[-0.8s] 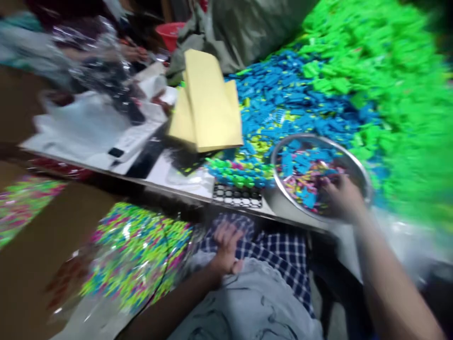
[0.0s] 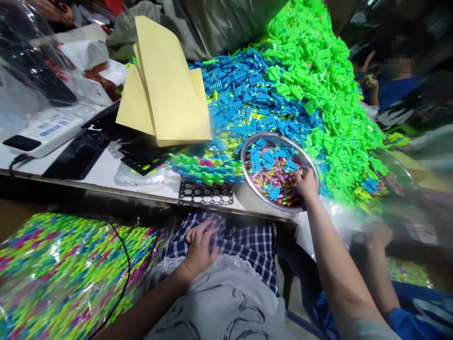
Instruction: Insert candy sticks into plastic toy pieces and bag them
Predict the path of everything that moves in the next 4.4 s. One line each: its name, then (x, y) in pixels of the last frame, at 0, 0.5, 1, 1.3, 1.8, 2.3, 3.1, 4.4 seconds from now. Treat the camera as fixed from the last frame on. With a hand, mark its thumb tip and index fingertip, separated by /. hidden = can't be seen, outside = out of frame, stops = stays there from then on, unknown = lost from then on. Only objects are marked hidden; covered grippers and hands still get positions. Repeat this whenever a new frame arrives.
blue plastic toy piece: (292, 166) (290, 166) (242, 212) (246, 210) (242, 222) (231, 225) (230, 222) (216, 221)
left hand: (214, 245)/(216, 230) (213, 241)/(218, 231) (240, 203)/(235, 197) (244, 202)/(239, 193) (234, 206)/(229, 195) (236, 213)/(239, 197) (236, 215)/(241, 208) (222, 217)/(219, 212)
right hand: (294, 172)/(301, 167) (292, 169)/(297, 171) (239, 224)/(233, 211) (248, 232)/(246, 227) (249, 228)/(251, 226) (243, 244)/(239, 234) (235, 245)/(227, 240) (230, 237)/(220, 230)

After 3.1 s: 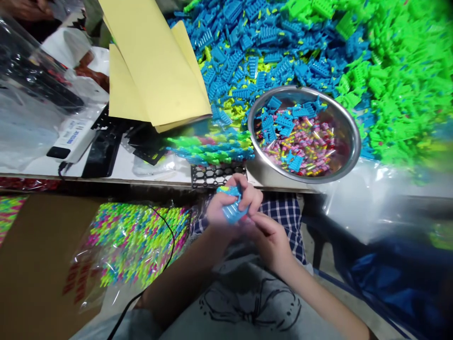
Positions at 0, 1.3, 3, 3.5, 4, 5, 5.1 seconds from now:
blue plastic toy piece: (232, 205) (214, 207) hidden hidden (166, 245) (187, 200) (190, 196)
left hand: (238, 197)/(244, 188) (219, 202)/(217, 196) unknown
right hand: (243, 226)/(236, 222) (236, 219)/(224, 213) unknown

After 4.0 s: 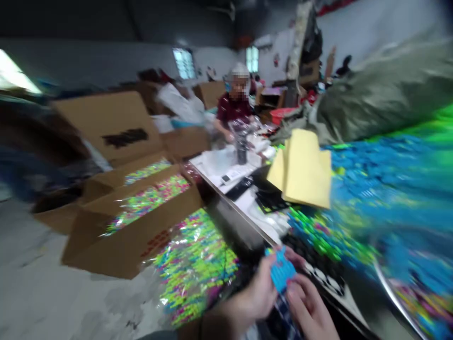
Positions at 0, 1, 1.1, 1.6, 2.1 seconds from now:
blue plastic toy piece: (282, 272) (299, 254) (301, 252) (279, 216) (282, 229)
right hand: (291, 286)/(288, 275) (300, 273)/(291, 276) (301, 271)/(292, 272) (277, 279)/(265, 285) (273, 286)/(264, 289)

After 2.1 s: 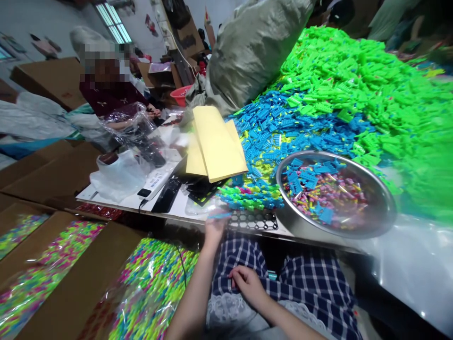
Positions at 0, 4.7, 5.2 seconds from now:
yellow plastic toy piece: hidden (302, 180) (319, 199)
right hand: (233, 271)/(229, 279) (310, 184)/(296, 180) (339, 212)/(314, 191)

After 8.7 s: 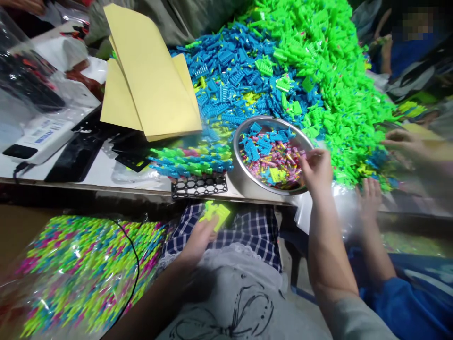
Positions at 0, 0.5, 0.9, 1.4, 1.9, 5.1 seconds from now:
yellow plastic toy piece: (215, 215) (197, 215) (189, 211) (198, 213) (215, 216) hidden
wrapped candy stick: hidden hidden (252, 192) (243, 210) (233, 228) hidden
left hand: (219, 216)/(214, 229) (201, 216)/(193, 231) (191, 212)/(186, 230) (200, 214)/(191, 237) (210, 219)/(208, 241) unknown
right hand: (299, 159)/(307, 152) (277, 161)/(280, 159) (244, 195)/(243, 197) (205, 226)/(205, 233) (226, 228)/(224, 225) unknown

